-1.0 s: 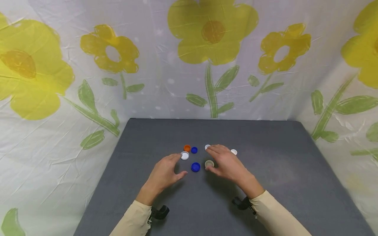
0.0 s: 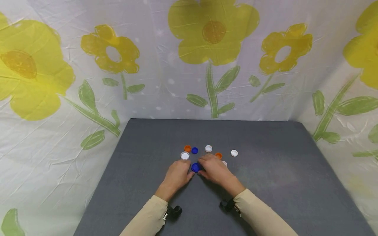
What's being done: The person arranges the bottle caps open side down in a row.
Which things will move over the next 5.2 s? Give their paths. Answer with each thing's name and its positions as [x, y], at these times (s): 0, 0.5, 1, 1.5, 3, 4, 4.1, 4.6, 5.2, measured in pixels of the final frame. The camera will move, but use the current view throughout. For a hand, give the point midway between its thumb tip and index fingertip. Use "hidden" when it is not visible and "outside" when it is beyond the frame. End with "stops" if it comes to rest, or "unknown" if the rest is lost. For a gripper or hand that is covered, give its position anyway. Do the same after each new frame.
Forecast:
large blue bottle cap: [196, 168] [196, 167] [194, 168] [192, 177] [187, 181] [178, 202] [178, 204] [177, 209] [177, 209]
left hand: [188, 170] [190, 170] [189, 169] [186, 177] [182, 183] [172, 201] [171, 204] [168, 209] [171, 192]
right hand: [195, 167] [195, 167] [193, 167] [190, 176] [187, 181] [178, 202] [177, 204] [176, 209] [185, 189]

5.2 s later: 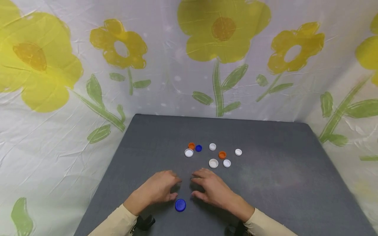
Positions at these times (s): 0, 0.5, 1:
left hand: [175, 189] [190, 165] [201, 163]
right hand: [189, 187] [209, 160] [215, 162]

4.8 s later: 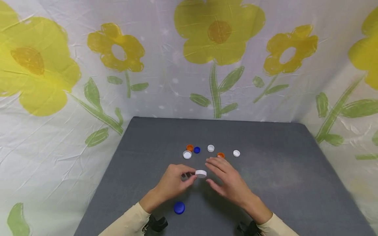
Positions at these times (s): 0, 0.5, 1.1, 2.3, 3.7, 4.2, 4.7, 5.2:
large white bottle cap: [201, 174] [201, 176] [203, 187] [198, 208] stops
left hand: [194, 175] [195, 179] [197, 187] [191, 208] [192, 177] [205, 166] [214, 167] [216, 167]
right hand: [202, 173] [200, 175] [202, 187] [196, 207] [220, 170] [226, 163] stops

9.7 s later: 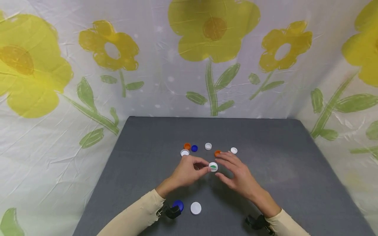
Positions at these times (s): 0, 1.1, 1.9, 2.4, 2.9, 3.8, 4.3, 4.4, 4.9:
white bottle cap with green logo: [213, 167] [217, 177] [212, 201] [213, 206] stops
left hand: [207, 168] [211, 177] [206, 201] [205, 205] [206, 204] [204, 162] [207, 155] stops
right hand: [212, 167] [214, 178] [210, 201] [209, 204] [210, 206] [221, 166] [222, 155] [222, 154] [219, 152]

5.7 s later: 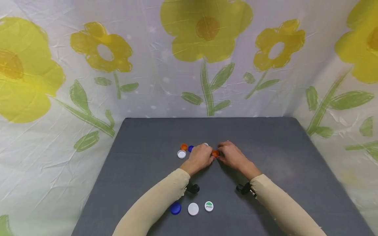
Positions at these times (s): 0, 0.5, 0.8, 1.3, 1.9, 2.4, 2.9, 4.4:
orange bottle cap: [215, 153] [215, 154] [215, 154] [217, 155] [219, 159] [220, 162] [222, 164] [219, 165]
left hand: [208, 156] [208, 155] [208, 156] [210, 156] [211, 159] [213, 162] [214, 164] [213, 166]
right hand: [215, 154] [214, 154] [214, 154] [216, 155] [216, 158] [217, 162] [219, 164] [217, 166]

